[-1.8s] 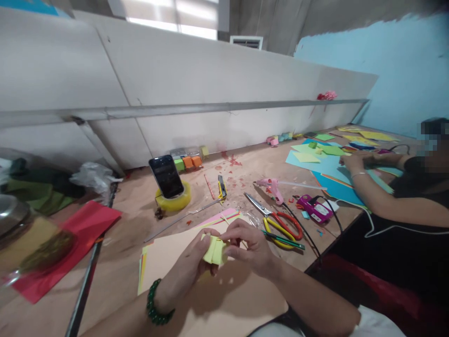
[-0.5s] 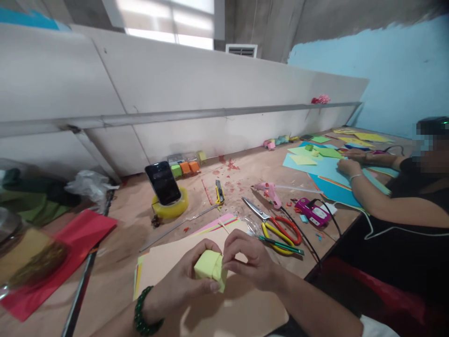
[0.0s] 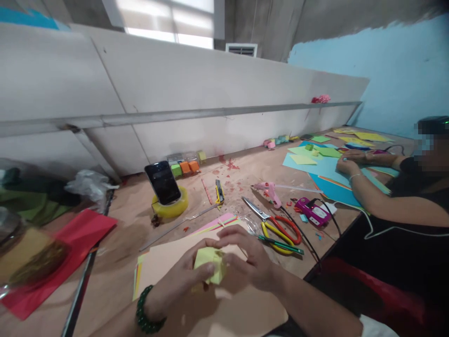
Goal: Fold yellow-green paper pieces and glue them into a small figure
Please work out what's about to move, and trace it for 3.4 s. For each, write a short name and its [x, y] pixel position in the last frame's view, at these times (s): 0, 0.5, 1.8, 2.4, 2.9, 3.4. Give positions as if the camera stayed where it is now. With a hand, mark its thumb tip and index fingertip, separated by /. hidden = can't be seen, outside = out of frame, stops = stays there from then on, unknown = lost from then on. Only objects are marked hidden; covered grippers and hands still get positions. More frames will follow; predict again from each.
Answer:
folded yellow-green paper figure: [209, 264] [207, 250] [194, 234] [199, 238] [198, 239] [200, 246]
pink hot glue gun: [269, 193] [269, 193] [269, 193] [274, 182] [251, 243] [238, 250]
left hand: [217, 261]/[222, 248] [204, 237]/[212, 238] [196, 238]/[199, 225] [202, 249]/[204, 228] [203, 250]/[202, 233] [207, 255]/[207, 235]
right hand: [228, 261]/[218, 251] [218, 261]/[215, 262] [271, 203]/[274, 204] [272, 189]/[273, 192] [261, 262]/[247, 246] [245, 262]/[233, 247]

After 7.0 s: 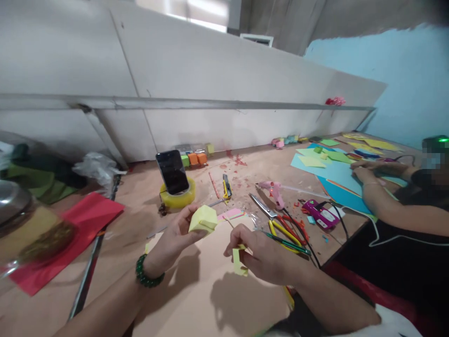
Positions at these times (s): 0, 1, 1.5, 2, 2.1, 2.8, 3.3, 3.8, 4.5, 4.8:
folded yellow-green paper figure: [203, 220] [221, 260] [216, 243] [218, 245] [218, 245] [217, 240] stops
small yellow-green paper strip: [239, 262] [235, 238] [239, 254] [239, 251] [239, 250] [240, 238] [234, 246] [235, 246] stops
left hand: [208, 230]/[206, 211] [215, 281]/[229, 249] [218, 257]/[222, 237] [218, 259]/[224, 239] [220, 257]/[224, 240] [222, 252]/[223, 234] [219, 247]/[222, 228] [221, 251]/[224, 231] stops
right hand: [243, 254]/[227, 250] [238, 232]/[238, 232] [236, 236]/[240, 241] [236, 233]/[239, 241] [236, 233]/[240, 241] [240, 234]/[242, 226] [232, 256]/[231, 247] [232, 253]/[232, 251] [233, 258]/[227, 247] [241, 253]/[237, 246]

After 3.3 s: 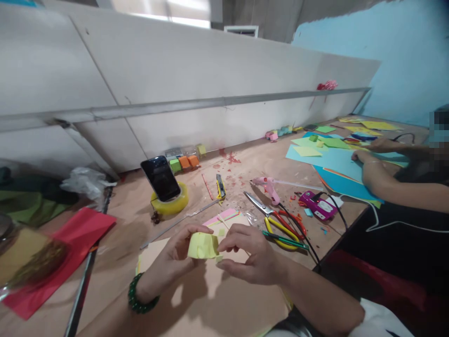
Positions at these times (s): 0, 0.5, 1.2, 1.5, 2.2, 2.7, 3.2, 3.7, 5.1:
folded yellow-green paper figure: [203, 246] [204, 248] [202, 246] [203, 247] [206, 253] [207, 257] [203, 251] [209, 239] hidden
left hand: [205, 256]/[209, 235] [207, 260]/[212, 238] [208, 257]/[211, 238] [207, 260]/[209, 238] [209, 272]/[212, 245] [208, 276]/[212, 248] [206, 264]/[211, 243] [209, 255]/[204, 216] [191, 233]/[195, 220]
right hand: [218, 265]/[218, 255] [219, 262]/[219, 259] [220, 267]/[214, 256] [227, 261]/[223, 254] [222, 244]/[225, 251] [223, 245]/[225, 252] [227, 239]/[217, 227] [213, 252]/[210, 225] unknown

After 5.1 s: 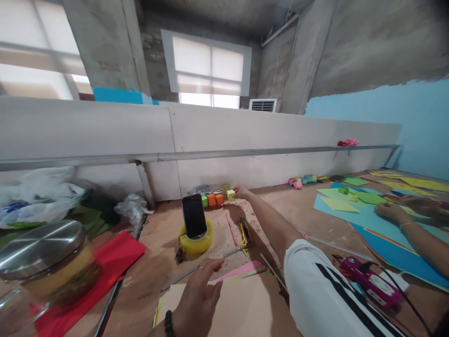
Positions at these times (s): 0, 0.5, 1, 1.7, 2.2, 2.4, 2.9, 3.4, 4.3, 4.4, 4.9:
peach paper sheet: [228, 312] [228, 312] [228, 312] [228, 312] [228, 312] [228, 312] [228, 312] [228, 312] outside outside outside
left hand: [218, 280]/[222, 264] [219, 285]/[228, 275] [219, 290]/[230, 278] [219, 295]/[234, 280] [219, 295]/[234, 283] [220, 294]/[235, 282] [232, 321]/[246, 312] outside outside outside outside

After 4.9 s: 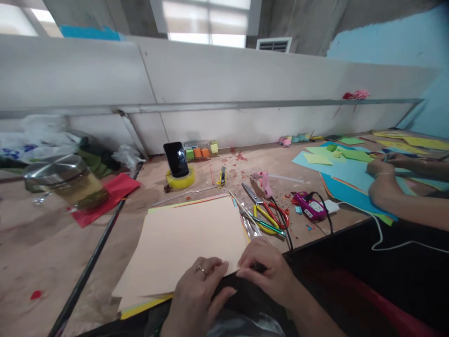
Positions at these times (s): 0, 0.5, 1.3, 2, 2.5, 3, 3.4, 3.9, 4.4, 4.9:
peach paper sheet: [186, 248] [189, 250] [186, 253] [191, 247] [203, 258] [207, 265] [202, 253] [202, 245] [201, 248] [209, 241]
left hand: [225, 281]/[228, 268] [193, 282]/[199, 287] [178, 248]/[169, 262] [178, 243]/[170, 253] [148, 289]/[155, 285] [155, 282]/[149, 303] [157, 257]/[153, 269] [165, 230]/[154, 214] [171, 234]/[170, 220] [176, 225]/[167, 234]
right hand: [237, 272]/[244, 275] [241, 247]/[242, 255] [218, 247]/[218, 223] [193, 234]/[199, 226] [236, 244]/[223, 241] [229, 246]/[238, 261] [227, 234]/[231, 236] [229, 234]/[225, 230] [229, 235]/[222, 220] [225, 218]/[225, 208]

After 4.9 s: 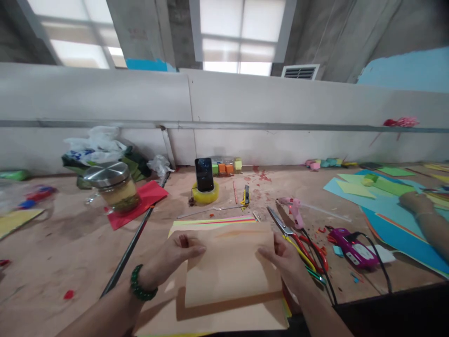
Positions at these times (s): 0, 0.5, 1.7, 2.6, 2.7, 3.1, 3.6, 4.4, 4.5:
peach paper sheet: [232, 267] [230, 274] [223, 278] [214, 268] [213, 263] [216, 258] [219, 257] stops
left hand: [209, 247]/[198, 254] [201, 241]/[195, 247] [184, 247]/[180, 258] [184, 239]/[173, 247] [185, 235]/[175, 243] [187, 237]/[187, 237] [201, 242]/[203, 250] [210, 271]/[217, 245] [210, 272]/[217, 245]
right hand: [258, 247]/[254, 233] [269, 241]/[263, 248] [265, 238]/[263, 247] [246, 233]/[257, 245] [245, 231]/[255, 241] [243, 234]/[248, 240] [243, 235]/[247, 240] [225, 287]/[212, 286] [224, 289]/[215, 289]

